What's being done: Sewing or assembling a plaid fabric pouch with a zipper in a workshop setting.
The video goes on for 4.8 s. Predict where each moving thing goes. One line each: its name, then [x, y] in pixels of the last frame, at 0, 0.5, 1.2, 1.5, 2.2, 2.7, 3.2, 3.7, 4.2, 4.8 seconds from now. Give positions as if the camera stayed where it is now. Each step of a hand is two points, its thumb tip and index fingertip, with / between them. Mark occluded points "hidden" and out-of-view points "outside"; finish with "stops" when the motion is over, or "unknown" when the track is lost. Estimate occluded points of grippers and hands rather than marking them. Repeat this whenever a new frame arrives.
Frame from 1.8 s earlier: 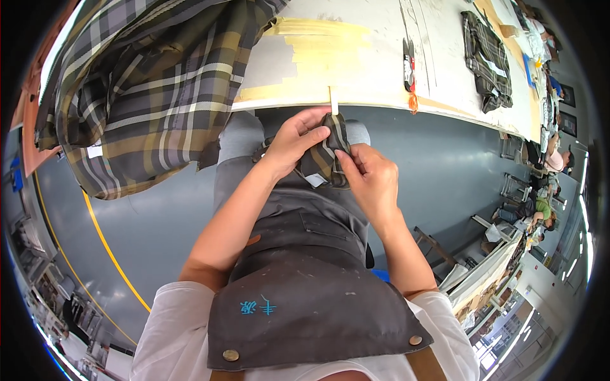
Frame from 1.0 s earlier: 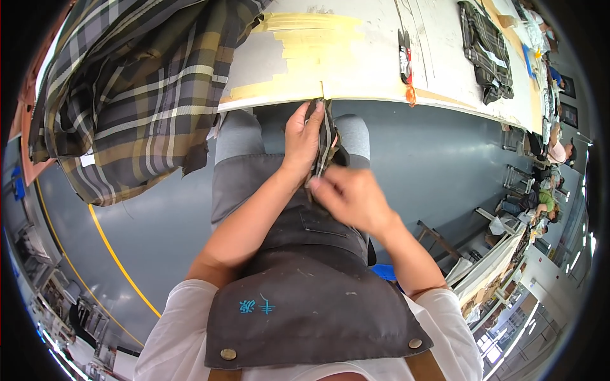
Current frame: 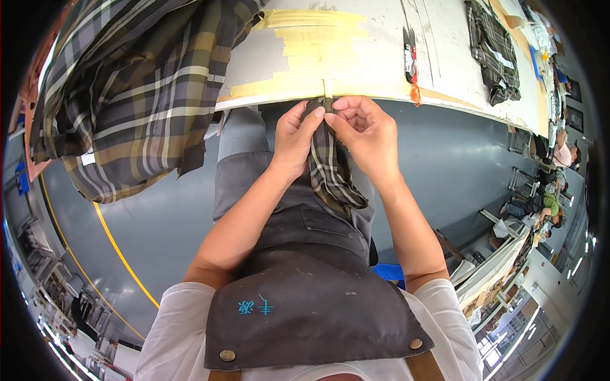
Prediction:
plaid fabric pouch with zipper: [330, 162] [331, 160] [331, 159] [331, 157] [329, 158] [327, 158] [327, 156] [327, 168] [322, 231] [346, 282]
left hand: [321, 109]/[328, 102] [322, 110]/[328, 108] [317, 107]/[327, 101] [318, 104]/[328, 97] [319, 102]/[325, 93] [318, 101]/[325, 93] [315, 98]/[323, 92] [315, 106]/[323, 105] [311, 233]/[307, 216] [305, 296]/[308, 314]
right hand: [330, 118]/[337, 109] [334, 115]/[336, 114] [336, 104]/[334, 112] [336, 105]/[334, 111] [333, 96]/[331, 104] [334, 95]/[331, 102] [337, 91]/[330, 97] [323, 152]/[329, 124] [337, 236]/[341, 234] [364, 287]/[376, 296]

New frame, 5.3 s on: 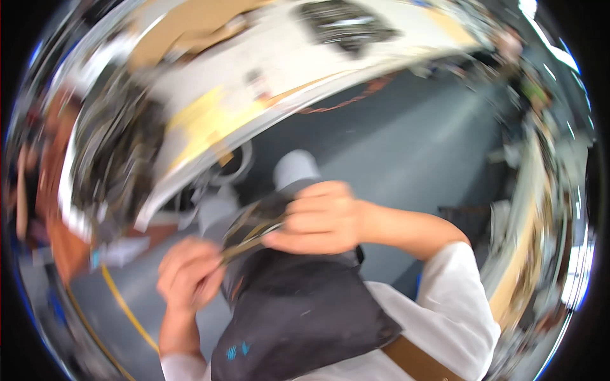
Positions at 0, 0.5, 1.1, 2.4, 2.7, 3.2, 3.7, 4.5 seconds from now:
plaid fabric pouch with zipper: [255, 224] [278, 113] [292, 186] [252, 212] [247, 212] [245, 229] [251, 211] [246, 197]
left hand: [221, 258]/[211, 260] [193, 34]/[193, 18] [165, 161]/[147, 131] [252, 230]/[271, 218] [246, 235]/[261, 213] [248, 242]/[261, 225] [239, 199]/[251, 189] [228, 183]/[244, 176]
right hand: [283, 237]/[274, 237] [283, 252]/[303, 205] [360, 181]/[363, 164] [282, 201]/[267, 193] [277, 204]/[262, 195] [286, 217]/[269, 215] [254, 189]/[249, 186] [247, 172]/[248, 173]

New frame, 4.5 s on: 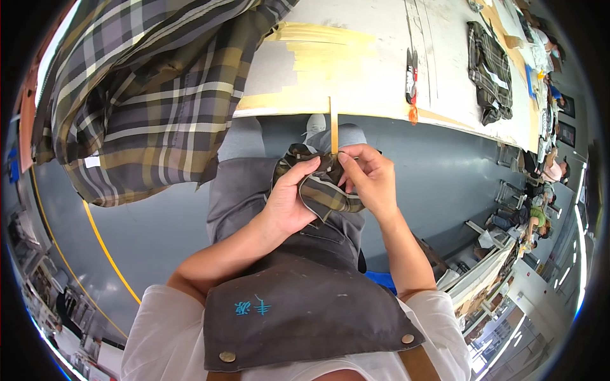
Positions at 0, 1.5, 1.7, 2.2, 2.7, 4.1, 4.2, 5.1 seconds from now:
plaid fabric pouch with zipper: [324, 186] [325, 176] [325, 178] [329, 178] [325, 174] [325, 174] [324, 173] [320, 158]
left hand: [314, 158]/[335, 159] [318, 140]/[333, 145] [318, 143]/[333, 148] [328, 142]/[339, 147] [322, 140]/[334, 146] unknown
right hand: [341, 157]/[338, 155] [349, 141]/[351, 143] [349, 143]/[350, 146] [357, 140]/[356, 144] [353, 142]/[354, 142] [352, 144]/[351, 145] [351, 145]/[350, 146] [337, 164]/[342, 150]

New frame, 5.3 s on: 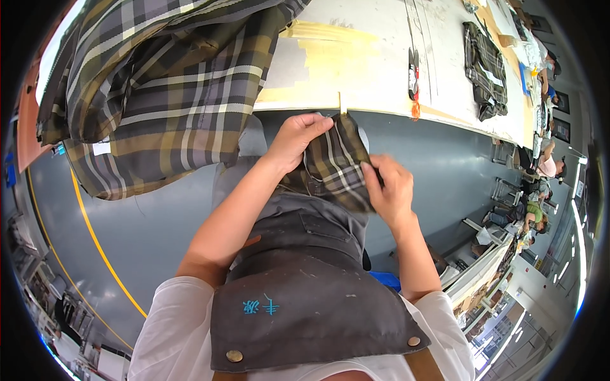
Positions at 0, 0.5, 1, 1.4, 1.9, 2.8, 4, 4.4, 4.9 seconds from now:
plaid fabric pouch with zipper: [334, 167] [320, 169] [326, 171] [334, 174] [336, 174] [338, 173] [336, 170] stops
left hand: [328, 121]/[333, 127] [330, 119]/[336, 120] [334, 119]/[339, 116] [332, 117]/[333, 114] stops
right hand: [364, 169]/[368, 163] [333, 177]/[341, 176] [342, 170]/[348, 171] [347, 144]/[351, 140] [346, 134]/[347, 133] [348, 134]/[352, 129] [348, 121]/[351, 119] [348, 116]/[349, 120] [343, 116]/[348, 117]

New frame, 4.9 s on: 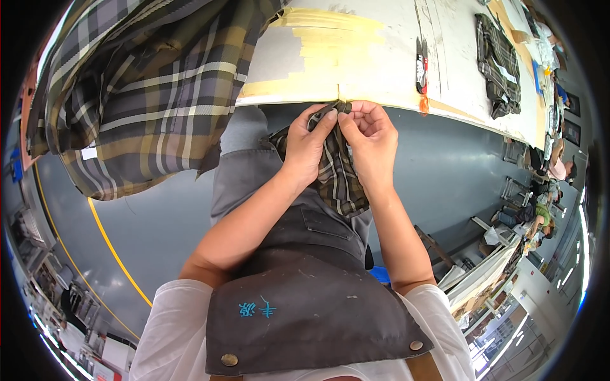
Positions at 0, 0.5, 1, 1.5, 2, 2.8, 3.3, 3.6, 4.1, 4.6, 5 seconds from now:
plaid fabric pouch with zipper: [335, 164] [337, 163] [338, 163] [338, 163] [342, 166] [336, 165] [326, 173] [341, 210] [361, 273] [366, 287] [375, 293]
left hand: [334, 112]/[336, 107] [333, 110]/[335, 108] [330, 110]/[332, 107] [331, 111]/[331, 106] [328, 108]/[328, 103] [325, 107]/[320, 101] [323, 135]/[325, 134] [310, 204]/[307, 179] [309, 265]/[313, 274] [317, 278]/[333, 292] [344, 272]/[341, 270]
right hand: [345, 110]/[350, 110] [350, 104]/[349, 112] [344, 114]/[343, 117] [340, 105]/[341, 112] [341, 121]/[343, 111] [346, 112]/[347, 111] [329, 171]/[341, 144] [344, 215]/[344, 204] [371, 258]/[377, 261] [377, 265]/[383, 270] [388, 256]/[396, 246]

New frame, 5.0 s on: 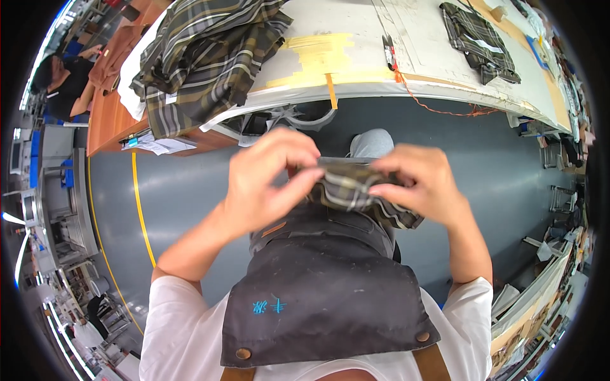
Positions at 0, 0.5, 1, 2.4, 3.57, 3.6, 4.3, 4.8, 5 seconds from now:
plaid fabric pouch with zipper: [351, 189] [261, 21] [253, 29] [211, 27] stops
right hand: [380, 188]/[381, 169] [403, 110]/[418, 72] [395, 99]/[396, 82] [210, 72]/[221, 70] [208, 76]/[213, 77] [208, 76]/[213, 77] [212, 75]/[216, 75] [337, 8]/[334, 11] [428, 15]/[425, 16]

